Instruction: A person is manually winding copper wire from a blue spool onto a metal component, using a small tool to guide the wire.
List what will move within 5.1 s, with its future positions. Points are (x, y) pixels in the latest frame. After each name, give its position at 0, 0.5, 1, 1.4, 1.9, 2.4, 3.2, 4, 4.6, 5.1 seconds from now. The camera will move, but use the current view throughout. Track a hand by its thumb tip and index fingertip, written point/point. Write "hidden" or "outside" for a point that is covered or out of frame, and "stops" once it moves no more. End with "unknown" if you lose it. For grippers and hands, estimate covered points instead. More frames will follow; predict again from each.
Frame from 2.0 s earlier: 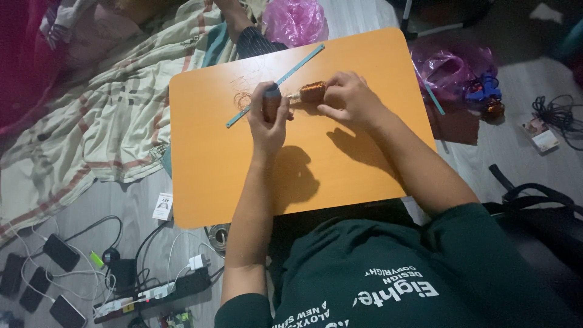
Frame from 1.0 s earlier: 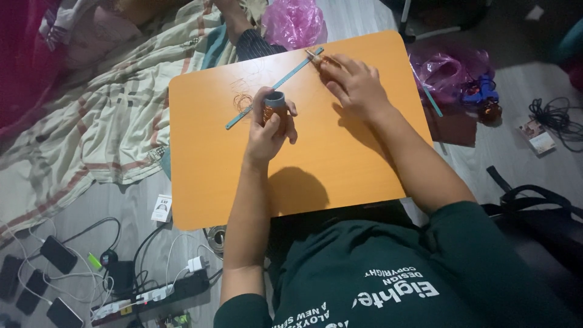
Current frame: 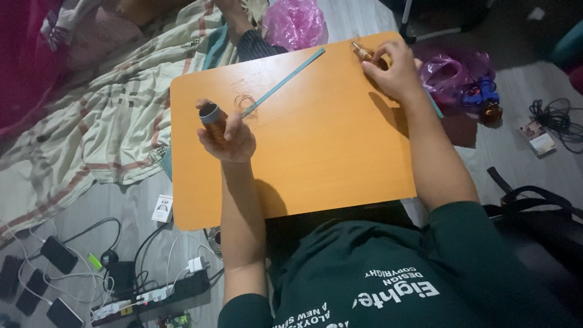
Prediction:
blue spool wound with copper wire: (215, 124) (210, 123) (253, 116) (257, 113) (258, 113) (261, 115) (262, 115) (257, 121) (259, 122) (261, 114)
left hand: (201, 130)/(202, 109) (194, 129)/(194, 108) (236, 111)/(254, 105) (243, 107)/(255, 94) (249, 114)/(254, 99) (252, 116)/(258, 100) (253, 116)/(258, 101) (246, 120)/(253, 101) (246, 119)/(256, 103) (254, 112)/(257, 94)
right hand: (364, 64)/(375, 64) (378, 51)/(376, 52) (362, 66)/(369, 52) (360, 67)/(368, 51) (357, 71)/(365, 55) (353, 76)/(358, 58) (353, 78)/(357, 59) (350, 84)/(355, 61) (352, 84)/(356, 60) (372, 85)/(358, 56)

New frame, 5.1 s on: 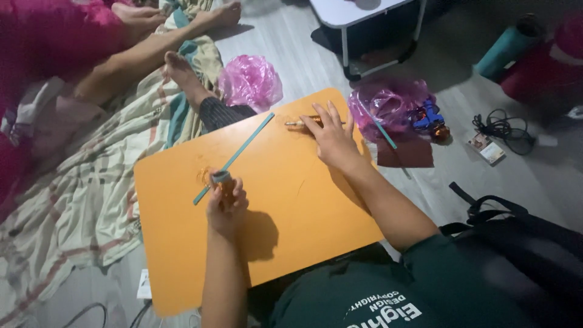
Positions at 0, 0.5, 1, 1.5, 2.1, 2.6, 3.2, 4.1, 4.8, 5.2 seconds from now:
blue spool wound with copper wire: (224, 189) (236, 175) (239, 175) (256, 179) (270, 182) (246, 171) (271, 188) (272, 190) (250, 172) (259, 181)
left hand: (217, 188)/(217, 172) (247, 171)/(235, 161) (252, 172)/(239, 159) (270, 184)/(252, 161) (288, 193)/(274, 169) (261, 174)/(240, 158) (290, 203)/(278, 180) (281, 200)/(277, 178) (268, 176)/(247, 159) (271, 195)/(265, 175)
right hand: (321, 142)/(303, 119) (257, 197)/(253, 194) (274, 171)/(275, 187) (276, 173)/(269, 175) (280, 159)/(274, 160) (276, 186)/(271, 186) (278, 165)/(272, 165) (282, 163)/(273, 169) (280, 177)/(275, 176) (279, 168)/(276, 176)

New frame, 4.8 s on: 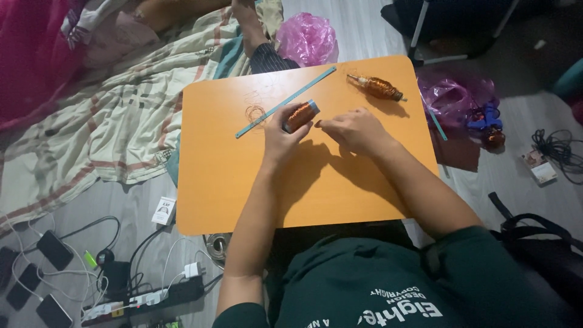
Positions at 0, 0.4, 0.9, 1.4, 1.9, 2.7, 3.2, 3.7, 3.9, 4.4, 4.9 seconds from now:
blue spool wound with copper wire: (301, 116) (308, 127) (312, 130) (299, 120) (291, 121) (290, 121) (296, 124) (297, 123) (294, 118) (280, 117) (291, 112)
left hand: (317, 124)/(302, 102) (315, 144)/(317, 122) (321, 145)/(313, 122) (311, 131)/(293, 111) (303, 129)/(291, 106) (305, 129)/(294, 110) (313, 137)/(300, 113) (315, 131)/(305, 114) (304, 125)/(300, 107) (296, 122)/(285, 109) (303, 120)/(281, 103)
right hand: (329, 130)/(323, 128) (329, 120)/(324, 128) (329, 118)/(326, 116) (330, 124)/(319, 119) (322, 127)/(318, 123) (322, 127)/(313, 122) (324, 126)/(319, 124) (322, 127)/(316, 123) (323, 123)/(322, 123) (325, 122)/(324, 121) (328, 116)/(325, 116)

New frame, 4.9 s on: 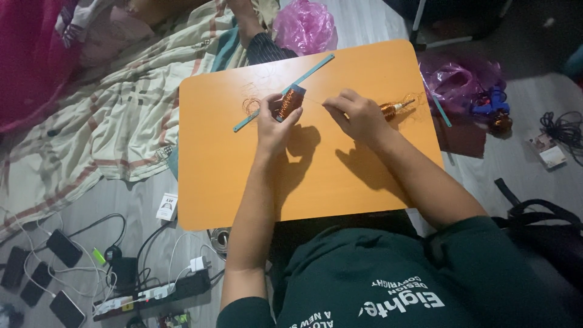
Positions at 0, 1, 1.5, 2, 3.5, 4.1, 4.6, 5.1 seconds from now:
blue spool wound with copper wire: (290, 103) (319, 129) (310, 115) (294, 102) (305, 116) (296, 113) (293, 113) (285, 112)
copper-wound metal motor armature: (386, 111) (386, 111) (386, 111) (386, 111) (386, 111) (386, 111) (340, 125) (349, 118)
left hand: (302, 111)/(280, 94) (329, 148)/(330, 121) (309, 121)/(307, 107) (296, 101)/(287, 100) (319, 125)/(305, 102) (309, 120)/(299, 102) (304, 121)/(295, 105) (297, 110)/(283, 101)
right hand: (328, 106)/(325, 106) (325, 111)/(322, 110) (331, 105)/(325, 105) (328, 118)/(322, 115) (323, 117)/(319, 112) (329, 118)/(319, 110) (331, 117)/(325, 111) (342, 134)/(342, 118)

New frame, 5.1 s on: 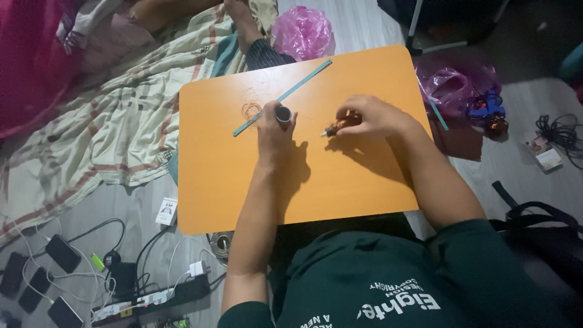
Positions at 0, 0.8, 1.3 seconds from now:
blue spool wound with copper wire: (283, 117) (262, 119) (253, 119)
copper-wound metal motor armature: (346, 122) (355, 101) (342, 102)
left hand: (295, 114)/(281, 106) (275, 106)/(262, 107) (264, 105)/(251, 108)
right hand: (340, 138)/(339, 123) (343, 106)/(353, 85) (344, 114)/(340, 101)

